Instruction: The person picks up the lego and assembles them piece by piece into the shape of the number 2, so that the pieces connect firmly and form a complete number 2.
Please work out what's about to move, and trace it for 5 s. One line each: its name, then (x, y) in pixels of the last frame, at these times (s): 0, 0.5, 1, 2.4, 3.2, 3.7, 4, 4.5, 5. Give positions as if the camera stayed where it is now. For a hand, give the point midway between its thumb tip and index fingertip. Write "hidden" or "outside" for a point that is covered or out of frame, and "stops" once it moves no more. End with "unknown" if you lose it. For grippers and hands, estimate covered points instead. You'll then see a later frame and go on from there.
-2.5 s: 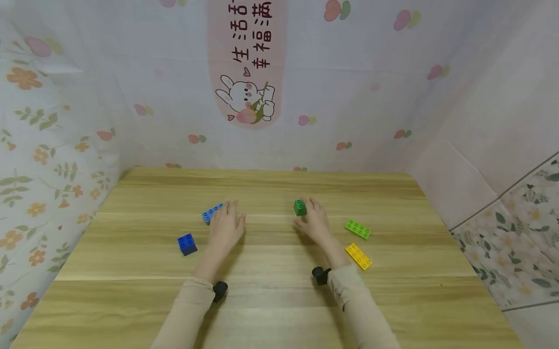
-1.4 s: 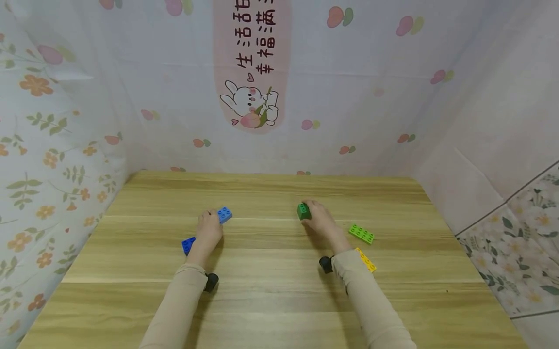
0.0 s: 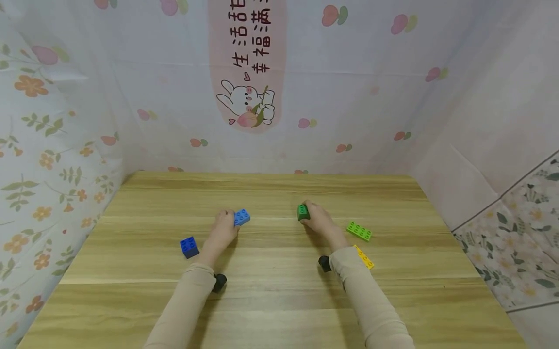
light blue flat lego plate: (240, 218) (262, 221) (272, 225) (272, 227) (271, 231) stops
dark green square lego brick: (303, 211) (304, 211) (302, 211) (278, 210) (269, 217) stops
left hand: (237, 220) (261, 223) (273, 226) (270, 228) stops
right hand: (304, 214) (304, 214) (302, 213) (277, 213) (269, 221) (268, 223) stops

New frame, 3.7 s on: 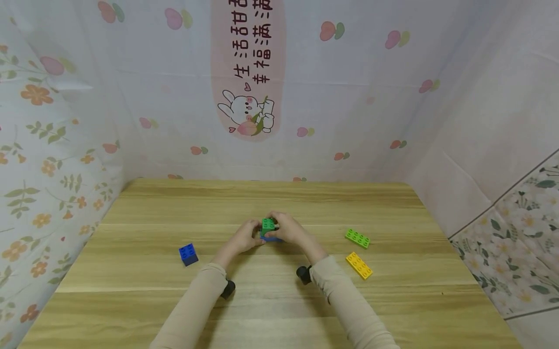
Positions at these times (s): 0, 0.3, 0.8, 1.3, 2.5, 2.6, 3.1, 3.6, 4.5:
yellow flat lego plate: (359, 265) (359, 265) (359, 265) (359, 265) (359, 265) (359, 265) (359, 265) (352, 264) (333, 245)
right hand: (268, 229) (267, 230) (268, 232) (268, 234) (302, 233) (311, 232) (349, 251) (355, 265) (336, 244)

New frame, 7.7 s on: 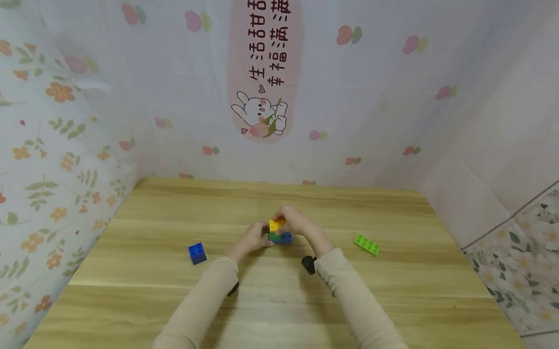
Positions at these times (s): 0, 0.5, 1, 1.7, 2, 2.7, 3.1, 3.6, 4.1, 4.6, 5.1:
yellow flat lego plate: (277, 225) (278, 225) (279, 224) (278, 224) (277, 224) (279, 223) (283, 223) (284, 223) (286, 225) (289, 225) (290, 224)
dark blue square lego brick: (197, 253) (197, 253) (197, 253) (197, 253) (198, 251) (200, 246) (217, 235) (241, 224) (260, 217) (272, 210) (285, 213)
left hand: (276, 238) (274, 239) (255, 234) (215, 240) (207, 250) (203, 253) (220, 241) (243, 228) (263, 221) (275, 213) (289, 218)
right hand: (276, 230) (277, 230) (277, 229) (277, 228) (277, 228) (278, 227) (285, 224) (294, 225) stops

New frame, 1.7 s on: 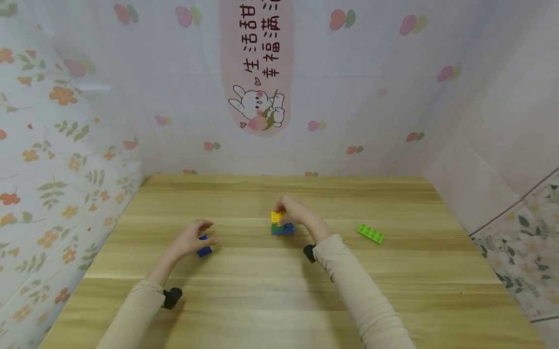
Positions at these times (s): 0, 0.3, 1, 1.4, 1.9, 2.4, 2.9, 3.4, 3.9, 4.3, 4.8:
yellow flat lego plate: (279, 216) (278, 216) (280, 215) (284, 216) (285, 216) (287, 217) (290, 217) (291, 216) (289, 218) (287, 219) hidden
dark blue square lego brick: (204, 247) (201, 244) (203, 239) (219, 228) (242, 217) (261, 209) (272, 203) (285, 205) (292, 208) stops
left hand: (217, 233) (210, 243) (207, 246) (223, 234) (245, 221) (264, 213) (275, 206) (290, 210) (296, 213) stops
right hand: (278, 220) (278, 220) (279, 219) (286, 216) (295, 217) (295, 219) stops

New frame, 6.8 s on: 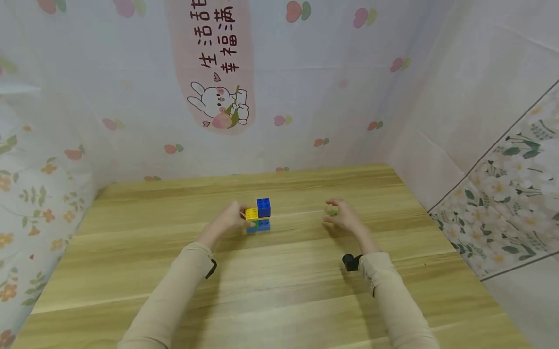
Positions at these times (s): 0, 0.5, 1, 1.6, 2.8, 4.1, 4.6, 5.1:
lime green flat lego plate: (334, 214) (340, 219) (341, 221) (333, 211) (298, 198) (265, 197) (257, 199) (255, 203)
right hand: (328, 210) (344, 220) (347, 225) (339, 213) (304, 201) (272, 199) (263, 202) (260, 205)

